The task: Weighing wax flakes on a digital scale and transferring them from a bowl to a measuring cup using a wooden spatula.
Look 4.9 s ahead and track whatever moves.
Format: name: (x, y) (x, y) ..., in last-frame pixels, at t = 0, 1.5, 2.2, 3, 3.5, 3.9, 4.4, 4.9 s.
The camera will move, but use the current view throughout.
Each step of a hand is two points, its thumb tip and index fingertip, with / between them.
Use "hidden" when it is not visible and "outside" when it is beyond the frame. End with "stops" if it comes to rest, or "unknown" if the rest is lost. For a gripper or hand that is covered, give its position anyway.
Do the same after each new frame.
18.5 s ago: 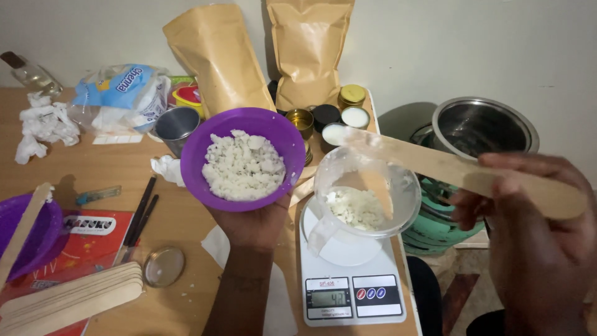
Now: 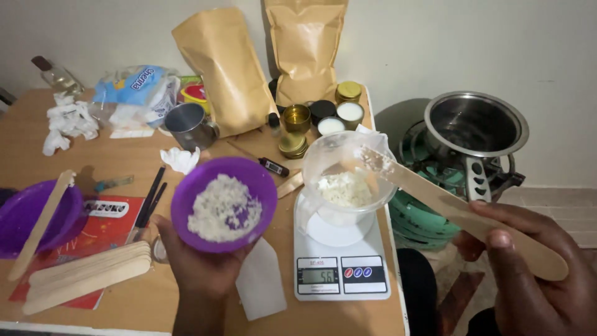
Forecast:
purple bowl of wax flakes: (224, 205) (247, 237) stops
wooden spatula: (462, 214) (420, 190) (391, 198) (426, 185) (340, 198) (292, 227) (287, 245) (323, 236)
left hand: (160, 225)/(207, 187) (321, 178)/(306, 206) (321, 186)/(301, 218) (272, 193)/(283, 204) (182, 240)/(201, 244) (184, 250)/(199, 251) (182, 249)/(199, 252) (179, 249)/(197, 253)
right hand: (491, 227)/(474, 209) (448, 203)/(437, 188) (430, 186)/(405, 190) (483, 179)/(451, 177) (384, 203)/(365, 193) (314, 244)/(299, 229) (310, 273)/(288, 252) (359, 260)/(345, 237)

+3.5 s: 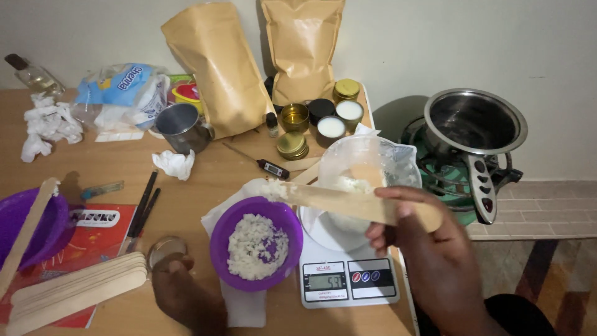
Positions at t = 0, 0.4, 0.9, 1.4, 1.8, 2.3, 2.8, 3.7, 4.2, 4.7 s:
wooden spatula: (353, 204) (303, 237) (298, 256) (336, 245) (377, 242) (468, 215) (385, 229) (294, 245) (300, 258) (293, 245)
clear plastic measuring cup: (364, 185) (364, 185) (364, 185) (364, 185) (364, 185) (360, 190) (249, 200) (228, 223) (235, 226) (224, 224)
left hand: (181, 253)/(202, 256) (183, 263)/(198, 262) (181, 261)/(198, 262) (178, 261)/(197, 264) (210, 252)/(226, 250) (326, 197)/(325, 215) (237, 243)/(211, 245) (234, 287)/(233, 296) (238, 294)/(241, 295) (245, 276)/(224, 292)
right hand: (401, 209)/(379, 198) (329, 256)/(310, 239) (324, 285)/(299, 263) (378, 271)/(360, 245) (431, 263)/(412, 236) (535, 234)/(512, 218) (443, 253)/(427, 230) (344, 286)/(318, 270) (341, 299)/(318, 280) (304, 260)/(289, 237)

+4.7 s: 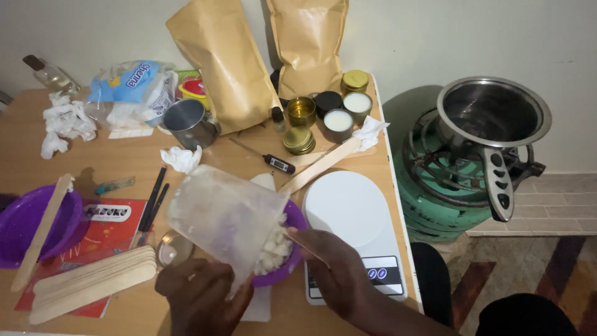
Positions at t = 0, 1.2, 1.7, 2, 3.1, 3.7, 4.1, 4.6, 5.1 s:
wooden spatula: (297, 241) (272, 218) (285, 215) (277, 226) (311, 226) (328, 251) (407, 205) (452, 204) (443, 197)
clear plastic measuring cup: (227, 219) (227, 218) (233, 216) (241, 214) (240, 213) (174, 186) (233, 167) (349, 191) (355, 194)
left hand: (250, 270)/(230, 285) (252, 267)/(226, 297) (254, 266)/(230, 293) (259, 269)/(234, 288) (244, 276)/(237, 289) (151, 229)/(141, 271) (193, 210)/(204, 213) (301, 196)/(304, 204) (376, 293)/(365, 275)
right hand: (308, 255)/(293, 232) (295, 252)/(283, 231) (323, 234)/(296, 222) (332, 258)/(292, 238) (363, 244)/(333, 234) (376, 265)/(344, 252) (485, 237)/(450, 223) (534, 234)/(495, 222) (518, 224)/(480, 216)

